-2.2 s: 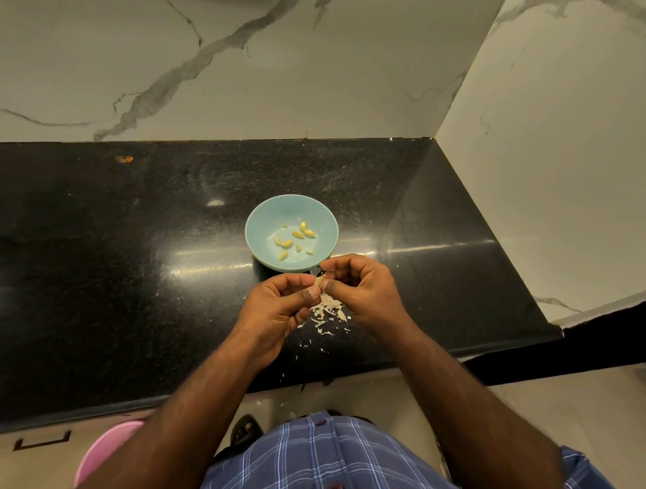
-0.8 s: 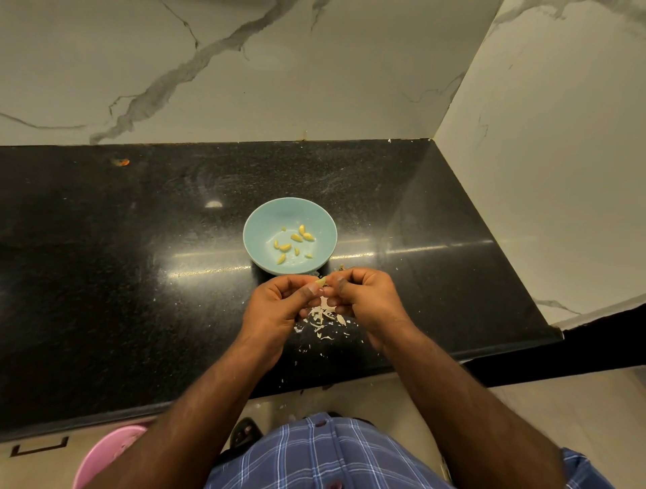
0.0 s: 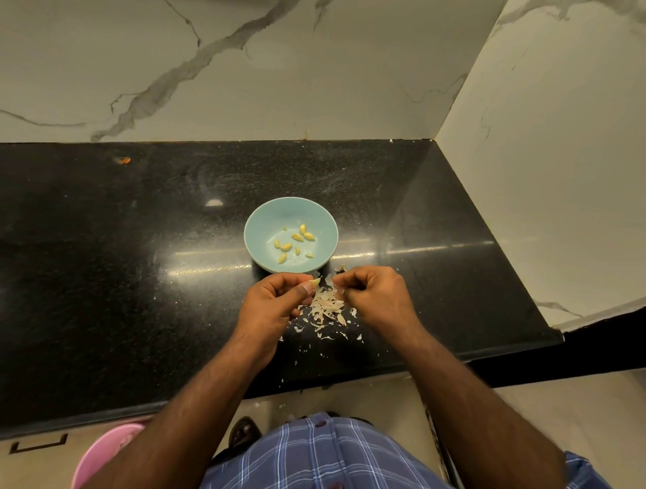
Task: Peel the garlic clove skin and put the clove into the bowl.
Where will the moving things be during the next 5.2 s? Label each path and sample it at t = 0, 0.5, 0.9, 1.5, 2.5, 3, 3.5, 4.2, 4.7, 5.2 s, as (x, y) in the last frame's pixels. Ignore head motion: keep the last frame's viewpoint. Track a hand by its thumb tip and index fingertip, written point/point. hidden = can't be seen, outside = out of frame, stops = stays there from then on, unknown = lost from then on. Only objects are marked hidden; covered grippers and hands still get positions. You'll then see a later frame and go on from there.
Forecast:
garlic clove: (315, 282) (314, 283) (315, 288) (321, 292) (322, 290) (319, 290) (319, 292) (320, 292) (317, 294) (311, 297)
left hand: (309, 285)/(310, 281) (308, 285)/(311, 283) (306, 286)/(313, 289) (317, 288)/(318, 298) (321, 292)/(315, 279) (314, 291)/(305, 271) (316, 296)/(310, 278) (312, 294)/(309, 277) (311, 297)/(303, 273) (306, 300)/(299, 271)
right hand: (338, 289)/(333, 279) (337, 284)/(337, 284) (338, 291)/(329, 284) (326, 295)/(321, 276) (324, 295)/(326, 281) (325, 292)/(324, 278) (323, 288)/(328, 273) (329, 291)/(323, 282) (323, 292)/(326, 280) (323, 299)/(326, 279)

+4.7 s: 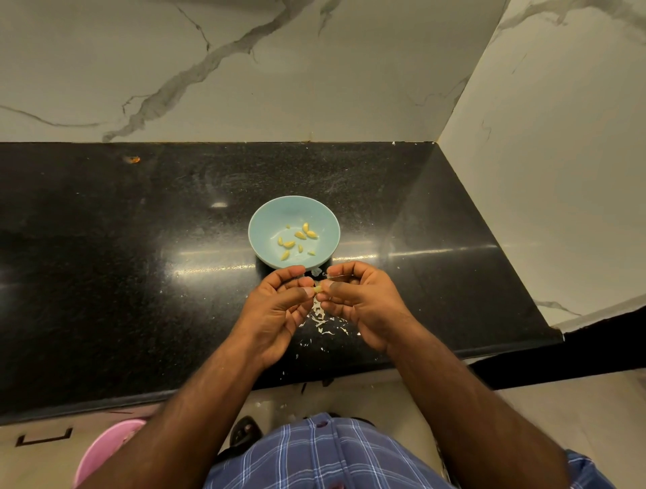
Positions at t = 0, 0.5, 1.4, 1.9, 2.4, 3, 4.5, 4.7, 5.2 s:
garlic clove: (318, 288) (312, 291) (280, 252) (273, 235) stops
left hand: (312, 290)/(305, 268) (307, 293)/(300, 266) (281, 258)/(273, 239) (272, 253)/(277, 255) (272, 286)/(277, 282) (287, 292)/(290, 289) (319, 294)/(321, 281) (318, 296)/(322, 285) (316, 290)/(319, 287)
right hand: (323, 285)/(327, 274) (324, 292)/(327, 273) (333, 285)/(330, 278) (325, 278)/(328, 286) (316, 283)/(316, 290) (322, 289)/(321, 281) (325, 295)/(331, 283) (324, 297)/(329, 286) (328, 290)/(326, 286)

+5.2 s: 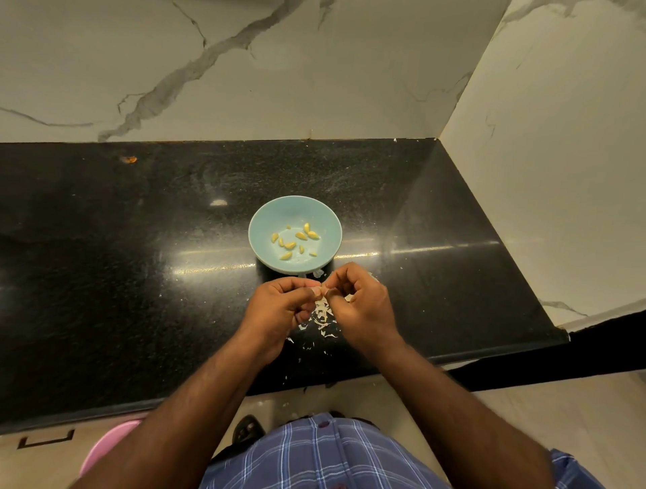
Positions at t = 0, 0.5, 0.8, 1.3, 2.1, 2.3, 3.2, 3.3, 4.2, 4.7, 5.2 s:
small garlic clove: (323, 289) (323, 293) (324, 291) (324, 291) (318, 287) (313, 288) (317, 288) (321, 287) (319, 286) (331, 285) (331, 274)
left hand: (318, 294)/(321, 290) (317, 295)/(322, 295) (319, 293)/(322, 293) (318, 294)/(320, 291) (315, 285)/(317, 291) (311, 288)/(309, 288) (317, 293)/(308, 282) (319, 292)/(310, 282) (314, 289)/(304, 274) (303, 288)/(314, 280) (290, 278)/(293, 281)
right hand: (331, 293)/(329, 290) (337, 295)/(329, 291) (332, 292)/(332, 288) (327, 296)/(337, 285) (335, 295)/(329, 294) (340, 283)/(333, 277) (323, 289)/(325, 278) (326, 289)/(329, 278) (323, 287)/(325, 275) (332, 284)/(326, 277) (331, 275)/(328, 268)

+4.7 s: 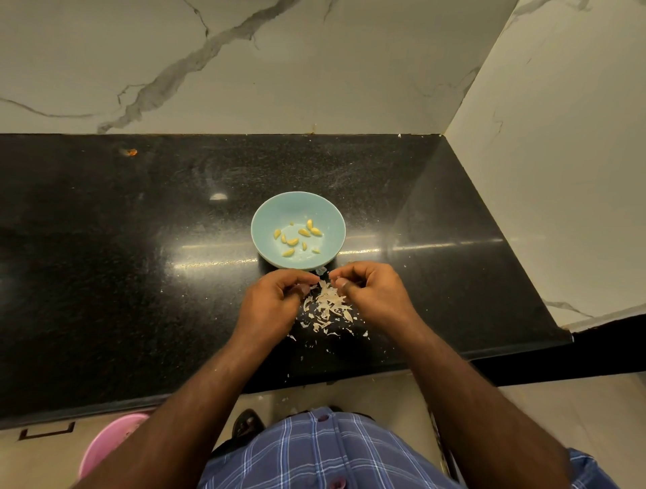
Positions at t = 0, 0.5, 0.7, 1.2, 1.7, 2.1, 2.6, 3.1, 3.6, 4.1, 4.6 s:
small garlic clove: (334, 282) (334, 271) (323, 259) (312, 258) (302, 257) stops
garlic clove: hidden hidden hidden hidden (261, 316) (284, 299) (329, 290) (331, 286) (331, 289) (323, 293) (318, 296)
left hand: (307, 285)/(318, 278) (294, 276)/(296, 279) (276, 283)/(281, 277) (257, 319)/(258, 313) (249, 310)/(250, 309) (281, 293)/(284, 295) (332, 289)/(330, 292) (330, 289)/(331, 286) (328, 295)/(330, 285) (323, 296)/(329, 287) (317, 298)/(322, 291)
right hand: (336, 282)/(330, 275) (335, 273)/(332, 265) (322, 259)/(322, 253) (280, 310)/(278, 305) (255, 319)/(264, 314) (283, 302)/(287, 289) (330, 292)/(330, 287) (333, 285)/(334, 279) (328, 292)/(331, 285) (330, 288)/(330, 279) (323, 294)/(331, 279)

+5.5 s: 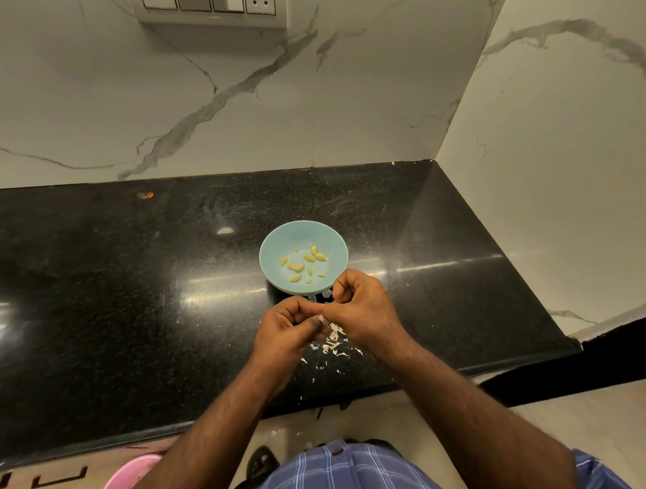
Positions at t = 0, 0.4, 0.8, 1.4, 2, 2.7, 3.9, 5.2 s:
garlic clove: (322, 320) (321, 317) (320, 306) (322, 290) (325, 286) (325, 297) (319, 298) (317, 289)
left hand: (322, 319)/(325, 313) (326, 318)/(327, 313) (325, 309)/(328, 304) (321, 294)/(322, 290) (325, 294)/(324, 281) (321, 299)/(324, 296) (315, 293)/(319, 298) (324, 289)/(318, 291)
right hand: (317, 312)/(335, 300) (327, 310)/(336, 302) (326, 304)/(333, 294) (330, 289)/(326, 277) (334, 284)/(329, 282) (328, 296)/(340, 311) (322, 297)/(319, 289) (320, 291)/(316, 284)

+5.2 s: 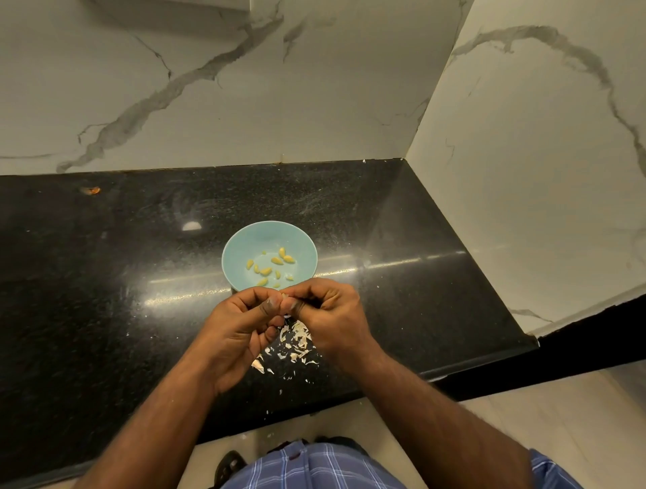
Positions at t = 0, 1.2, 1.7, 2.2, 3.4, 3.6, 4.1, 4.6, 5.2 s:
garlic clove: (282, 299) (284, 296) (290, 300) (285, 300) (285, 312) (287, 308) (291, 311) (290, 310) (281, 312)
left hand: (288, 302)/(284, 301) (281, 304)/(282, 289) (284, 306)/(285, 292) (280, 303)/(283, 295) (281, 313)/(288, 306) (282, 307)/(291, 300) (287, 311)/(290, 305) (281, 310)/(286, 309) (276, 312)/(285, 304)
right hand: (285, 300)/(281, 294) (291, 293)/(287, 296) (295, 296)/(293, 283) (289, 302)/(288, 302) (291, 318)/(288, 324) (294, 319)/(290, 322) (296, 306)/(294, 320) (300, 302)/(295, 308) (300, 308)/(293, 299)

